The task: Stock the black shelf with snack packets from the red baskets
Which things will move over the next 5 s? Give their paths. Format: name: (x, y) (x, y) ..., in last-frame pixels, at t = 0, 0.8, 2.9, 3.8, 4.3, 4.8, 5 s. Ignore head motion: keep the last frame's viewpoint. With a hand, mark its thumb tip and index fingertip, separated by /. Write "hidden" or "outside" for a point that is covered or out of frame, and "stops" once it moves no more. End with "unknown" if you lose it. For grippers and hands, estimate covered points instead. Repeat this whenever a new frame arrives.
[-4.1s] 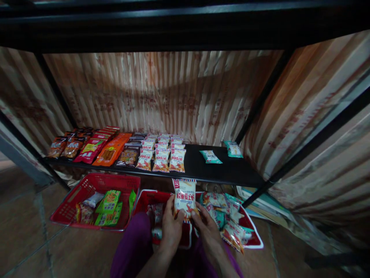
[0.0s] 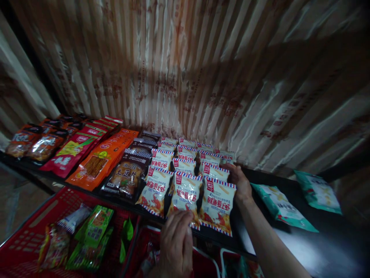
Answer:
left hand: (185, 230)/(191, 215) (157, 201)/(154, 183) (187, 218)/(186, 196) (210, 249)/(219, 223) (217, 252)/(227, 226) (213, 248)/(223, 224) (212, 245)/(220, 222)

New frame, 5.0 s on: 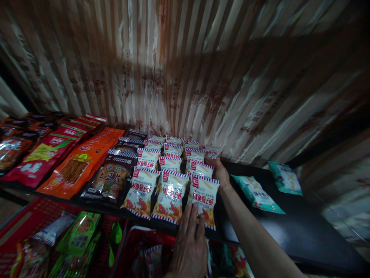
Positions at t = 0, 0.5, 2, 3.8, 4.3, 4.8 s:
white shrimp snack packet with striped edges: (152, 259) (152, 259) (152, 259) hidden hidden outside
right hand: (216, 158)/(206, 158) (216, 154)/(207, 154) (234, 176)/(234, 174) outside outside outside

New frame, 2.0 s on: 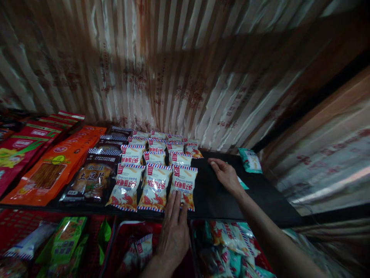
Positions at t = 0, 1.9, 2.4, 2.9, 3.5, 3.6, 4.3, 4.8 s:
white shrimp snack packet with striped edges: (139, 253) hidden hidden outside hidden hidden hidden hidden
right hand: (210, 163)/(210, 161) outside outside outside unknown

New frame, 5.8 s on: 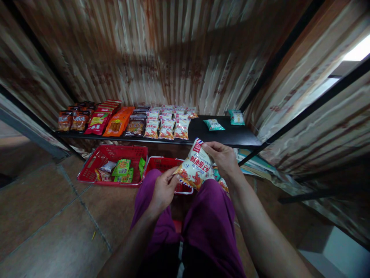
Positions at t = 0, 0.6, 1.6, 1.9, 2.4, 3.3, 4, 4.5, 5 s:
white shrimp snack packet with striped edges: (195, 165) (185, 158) (179, 159) (179, 157) (180, 157) (171, 159) (175, 166) stops
left hand: (181, 176)/(183, 168) (173, 168)/(174, 165) (172, 167)/(169, 164) (172, 168)/(170, 164) (175, 167)/(172, 156) (171, 164)/(168, 159) (163, 153)/(164, 156) (161, 154)/(164, 157) (158, 157)/(160, 159)
right hand: (201, 146)/(202, 148) (203, 148)/(201, 147) (188, 166)/(188, 162) (187, 167)/(189, 160) (189, 177)/(186, 165) (180, 180)/(180, 184) (178, 183)/(181, 181) (179, 186)/(182, 184) (191, 179)/(192, 179)

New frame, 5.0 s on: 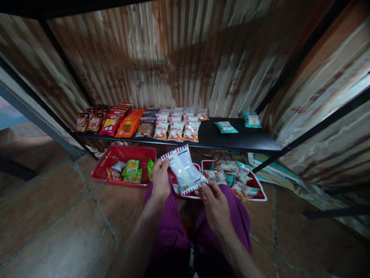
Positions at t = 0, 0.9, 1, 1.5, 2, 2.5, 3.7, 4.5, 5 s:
white shrimp snack packet with striped edges: (184, 169) (183, 174) (184, 175) (184, 174) (187, 180) (196, 173) (201, 174) (220, 138) (215, 115)
left hand: (169, 158)/(170, 160) (171, 158)/(171, 160) (170, 158)/(171, 160) (174, 159)/(175, 165) (181, 166)/(178, 162) (177, 170)/(177, 165) (196, 182)/(193, 175) (213, 147)/(211, 141) (216, 125)/(212, 119)
right hand: (202, 183)/(204, 183) (206, 185)/(205, 194) (208, 184)/(206, 194) (200, 189)/(196, 179) (183, 199)/(197, 176) (198, 187)/(200, 173) (209, 179)/(208, 175) (225, 146)/(225, 146) (218, 121)/(218, 121)

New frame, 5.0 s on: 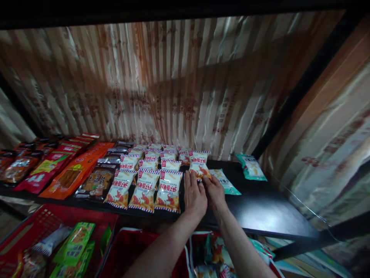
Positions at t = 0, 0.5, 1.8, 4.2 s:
white shrimp snack packet with striped edges: (199, 165) (190, 162) (189, 163) (187, 162)
left hand: (201, 185)/(194, 171) (199, 215)/(200, 202) (194, 184)/(191, 177) (194, 184)/(191, 178)
right hand: (203, 176)/(203, 174) (194, 169)/(197, 167) (193, 171)/(195, 166) (190, 160)/(194, 158)

